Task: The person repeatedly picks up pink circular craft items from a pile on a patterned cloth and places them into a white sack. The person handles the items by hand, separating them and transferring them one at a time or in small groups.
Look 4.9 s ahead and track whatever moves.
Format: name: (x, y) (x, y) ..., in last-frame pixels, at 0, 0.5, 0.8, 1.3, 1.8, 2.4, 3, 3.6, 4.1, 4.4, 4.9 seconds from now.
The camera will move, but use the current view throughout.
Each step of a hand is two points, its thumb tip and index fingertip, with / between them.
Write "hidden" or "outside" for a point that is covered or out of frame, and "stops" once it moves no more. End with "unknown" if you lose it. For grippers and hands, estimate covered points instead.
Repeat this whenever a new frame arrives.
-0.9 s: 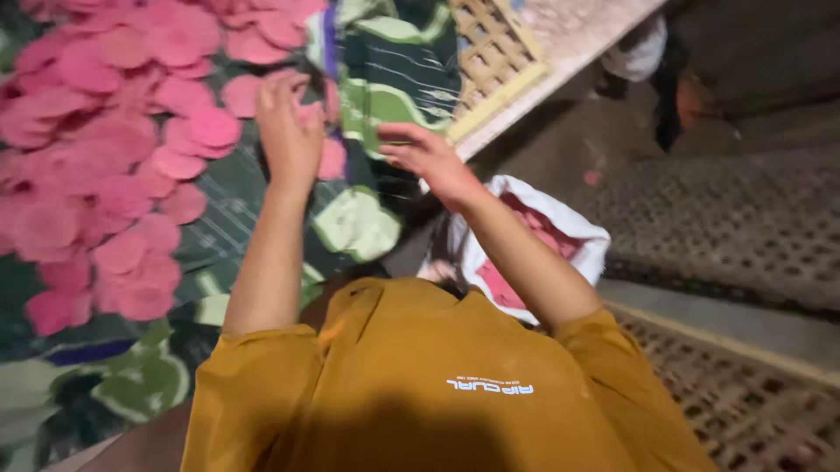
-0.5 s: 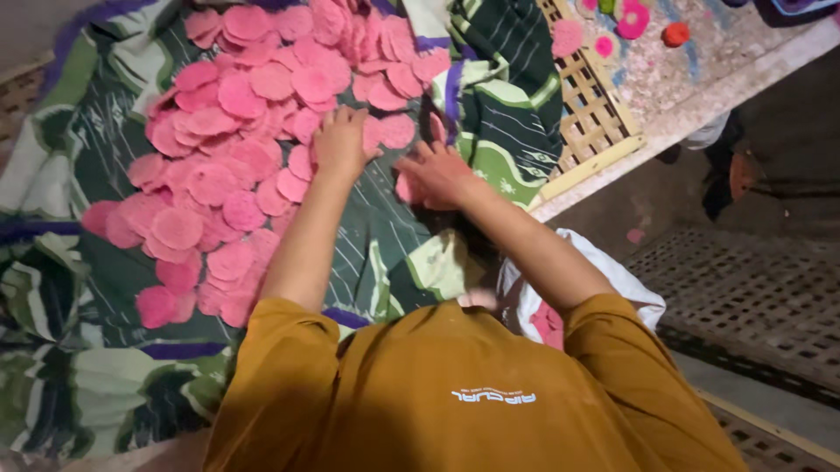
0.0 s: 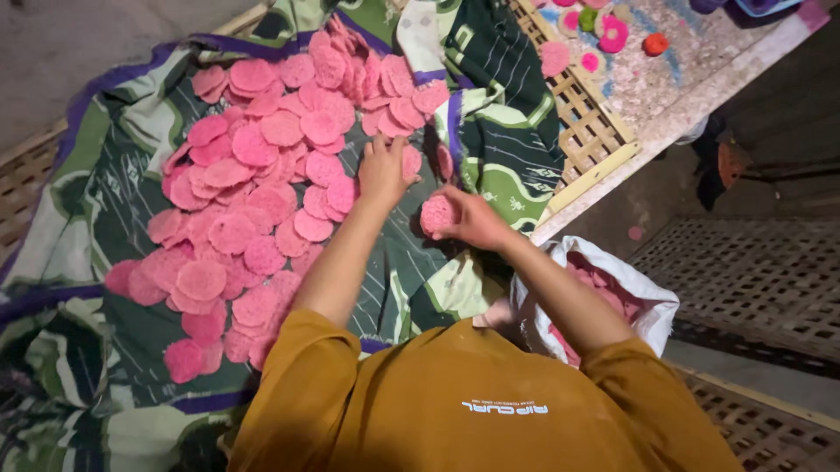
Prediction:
bunch of pink discs: (404, 160) (539, 233) (598, 276) (609, 301) hidden hidden hidden hidden hidden hidden hidden
bunch of pink discs: (438, 215) (579, 236) (639, 286) (645, 309) (628, 302) hidden hidden hidden hidden hidden hidden
pale pink disc: hidden hidden hidden hidden hidden (615, 57) (547, 48) stops
bunch of pink discs: hidden hidden hidden hidden hidden hidden (290, 153) (320, 158) (318, 149) (323, 173) (304, 165)
left hand: (414, 178)/(403, 142) (516, 217)/(541, 202) (589, 260)/(607, 256) (630, 289)/(628, 288) (626, 273)/(618, 273) (470, 229)/(473, 215) (311, 186)/(288, 137) (311, 147)/(313, 141) (336, 177)/(332, 115) (329, 184)/(334, 154) (319, 161)/(317, 140)
right hand: (437, 237)/(436, 196) (602, 238)/(590, 241) (661, 295)/(658, 277) (666, 311)/(663, 298) (659, 311)/(657, 297) (605, 96)/(599, 88) (329, 119)/(340, 71) (410, 124)/(405, 104) (412, 130)/(409, 113) (391, 130)/(389, 111) (407, 128)/(400, 108)

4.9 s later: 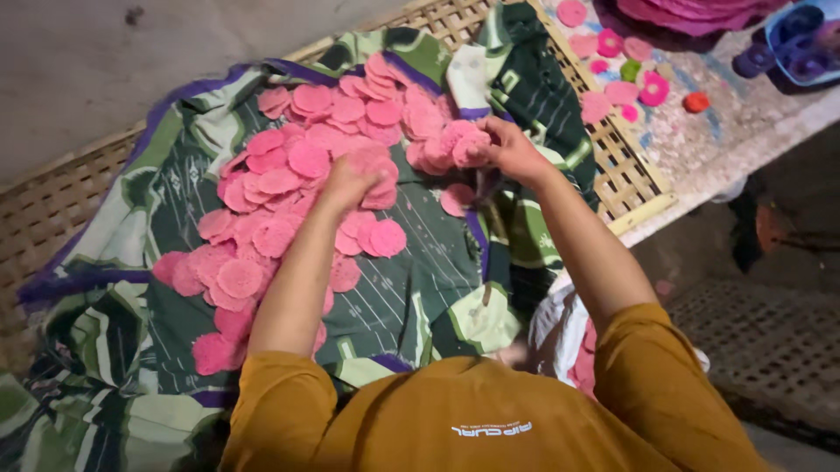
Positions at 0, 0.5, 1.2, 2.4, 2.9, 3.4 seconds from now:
bunch of pink discs: (371, 177) (584, 259) hidden hidden hidden hidden
bunch of pink discs: (467, 144) (604, 273) hidden hidden hidden hidden
small stack of bright pink discs: (385, 237) (385, 237) (365, 239) (591, 309) (630, 369) hidden
pale pink disc: hidden hidden hidden (639, 301) (684, 380) (448, 246)
left hand: (386, 175)/(387, 156) (571, 266)/(563, 262) (379, 239)/(341, 204) (582, 287)/(597, 285) (612, 325)/(619, 324) (320, 293)/(316, 278)
right hand: (472, 155)/(468, 137) (626, 273)/(610, 256) (546, 227)/(549, 213) (659, 313)/(647, 309) (696, 351)/(670, 355) (475, 254)/(471, 249)

